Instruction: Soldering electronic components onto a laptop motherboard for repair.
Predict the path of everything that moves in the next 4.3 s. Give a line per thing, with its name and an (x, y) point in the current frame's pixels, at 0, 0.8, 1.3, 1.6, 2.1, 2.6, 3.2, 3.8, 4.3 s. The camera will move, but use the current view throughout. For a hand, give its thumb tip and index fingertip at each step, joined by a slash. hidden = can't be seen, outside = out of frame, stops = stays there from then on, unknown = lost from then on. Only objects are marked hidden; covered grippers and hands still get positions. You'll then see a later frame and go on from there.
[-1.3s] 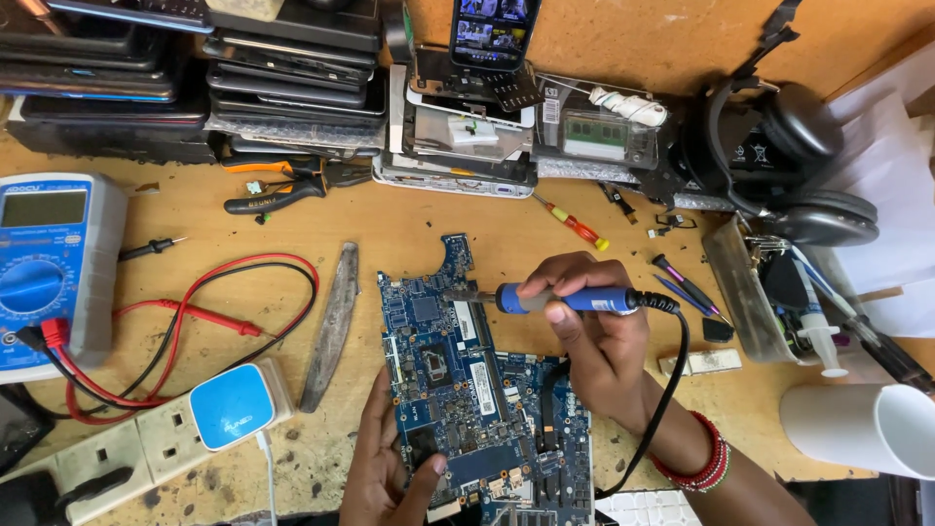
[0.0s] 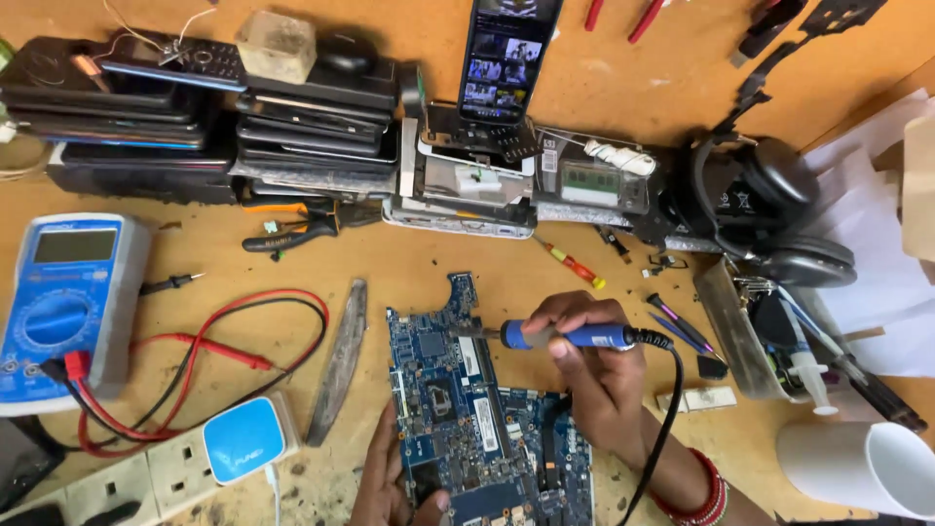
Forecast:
blue soldering iron: (546, 335) (549, 336) (552, 340) (550, 342) (551, 336) (547, 342) (546, 344) (546, 350) (542, 359)
right hand: (556, 340)/(559, 333) (558, 343)/(558, 333) (564, 348)/(563, 339) (564, 350)/(564, 341) (565, 343)/(564, 332) (562, 351)/(558, 342) (561, 352)/(559, 344) (560, 354)/(556, 347) (555, 368)/(553, 359)

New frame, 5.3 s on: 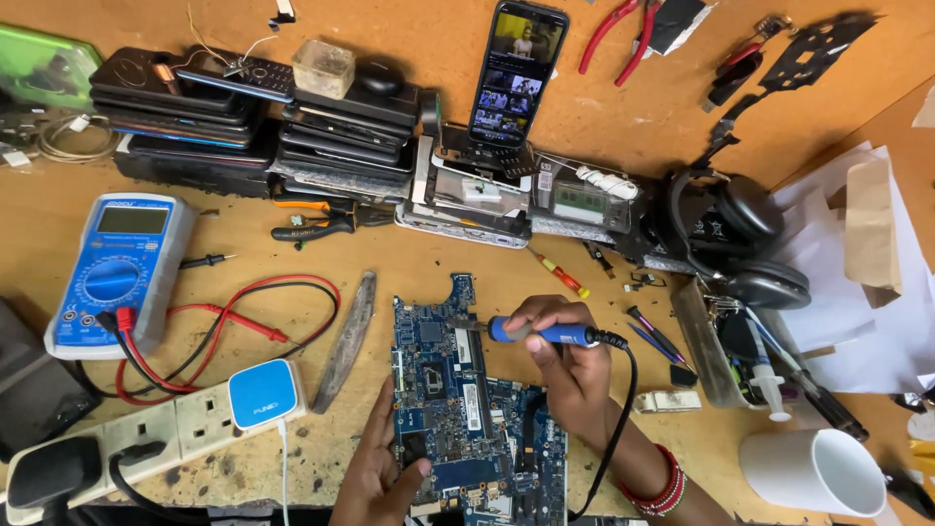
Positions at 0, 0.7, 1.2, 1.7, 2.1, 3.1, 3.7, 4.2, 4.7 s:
left hand: (431, 452)/(385, 377) (428, 451)/(381, 382) (429, 450)/(382, 381) (429, 449)/(383, 382) (430, 451)/(386, 380) (432, 456)/(387, 380) (428, 451)/(380, 377) (424, 426)/(383, 367) (436, 431)/(388, 364)
right hand: (535, 338)/(534, 330) (543, 327)/(544, 317) (545, 326)/(548, 315) (543, 325)/(546, 313) (538, 320)/(541, 314) (545, 318)/(548, 311) (547, 321)/(546, 314) (549, 326)/(550, 316) (547, 329)/(549, 321)

